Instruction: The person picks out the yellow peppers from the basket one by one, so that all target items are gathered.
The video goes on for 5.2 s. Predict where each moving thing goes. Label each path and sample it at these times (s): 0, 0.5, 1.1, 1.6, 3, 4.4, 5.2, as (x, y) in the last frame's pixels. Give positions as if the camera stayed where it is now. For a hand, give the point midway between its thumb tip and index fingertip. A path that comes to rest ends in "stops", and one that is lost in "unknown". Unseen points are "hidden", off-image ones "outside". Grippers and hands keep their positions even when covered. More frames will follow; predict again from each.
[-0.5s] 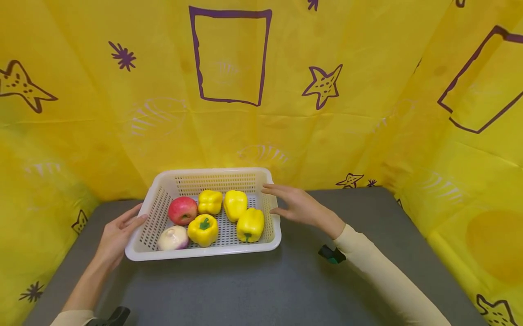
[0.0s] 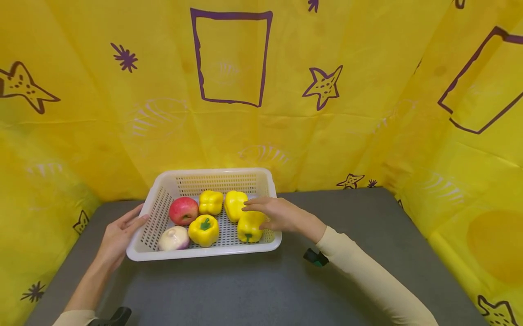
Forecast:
yellow bell pepper: (251, 226) (251, 226) (250, 229) (246, 230) (251, 215) (292, 189) (298, 197)
right hand: (248, 221) (244, 233) (246, 233) (243, 233) (250, 217) (298, 186) (302, 194)

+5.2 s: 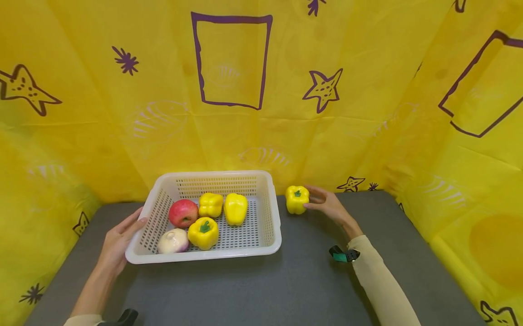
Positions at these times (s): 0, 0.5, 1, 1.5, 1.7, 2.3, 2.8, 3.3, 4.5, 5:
right hand: (302, 197) (304, 198) (304, 198) (305, 198) (306, 198) (310, 189) (300, 180) (270, 181) (242, 185) (235, 194)

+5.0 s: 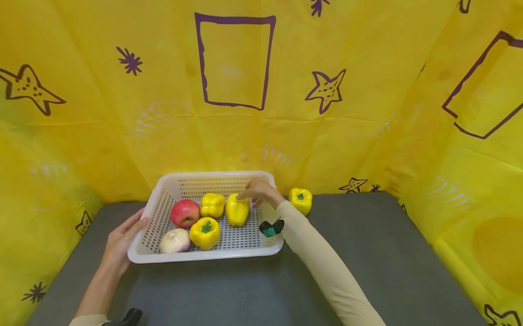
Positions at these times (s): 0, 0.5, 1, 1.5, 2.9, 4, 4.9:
yellow bell pepper: (237, 209) (234, 210) (237, 208) (239, 197) (273, 177) (311, 179) (328, 200)
right hand: (237, 195) (232, 202) (233, 198) (235, 191) (270, 173) (312, 177) (330, 198)

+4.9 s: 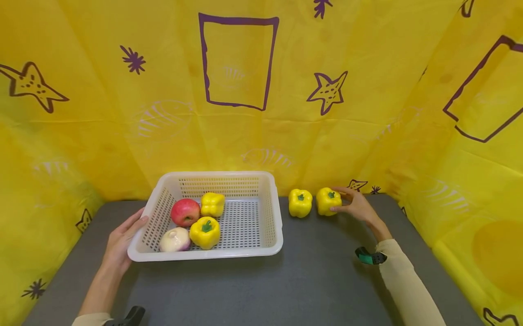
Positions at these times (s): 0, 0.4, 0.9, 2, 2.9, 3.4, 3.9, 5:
right hand: (330, 199) (330, 201) (331, 202) (334, 188) (296, 182) (261, 190) (237, 202) (204, 224)

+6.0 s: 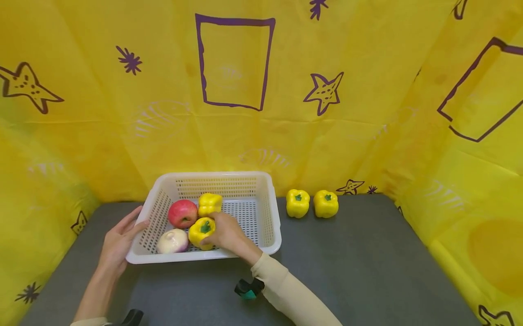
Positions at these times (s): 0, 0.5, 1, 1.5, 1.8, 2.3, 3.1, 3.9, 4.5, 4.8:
yellow bell pepper: (203, 233) (209, 227) (217, 219) (235, 210) (244, 205) (278, 197) (326, 187) (355, 193) (351, 208) (351, 206)
right hand: (199, 233) (207, 228) (214, 221) (232, 211) (243, 206) (279, 197) (329, 186) (359, 193) (355, 207) (354, 205)

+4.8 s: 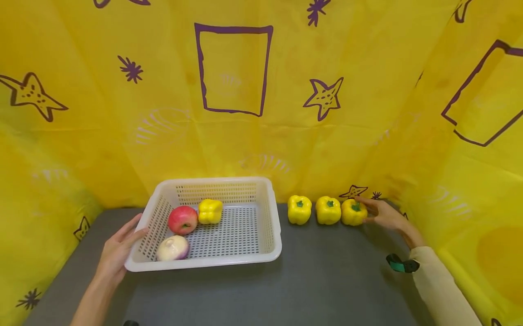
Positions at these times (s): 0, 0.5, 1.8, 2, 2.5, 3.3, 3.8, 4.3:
right hand: (357, 211) (350, 195) (273, 181) (262, 182) (239, 187) (213, 198) (207, 206) (209, 203)

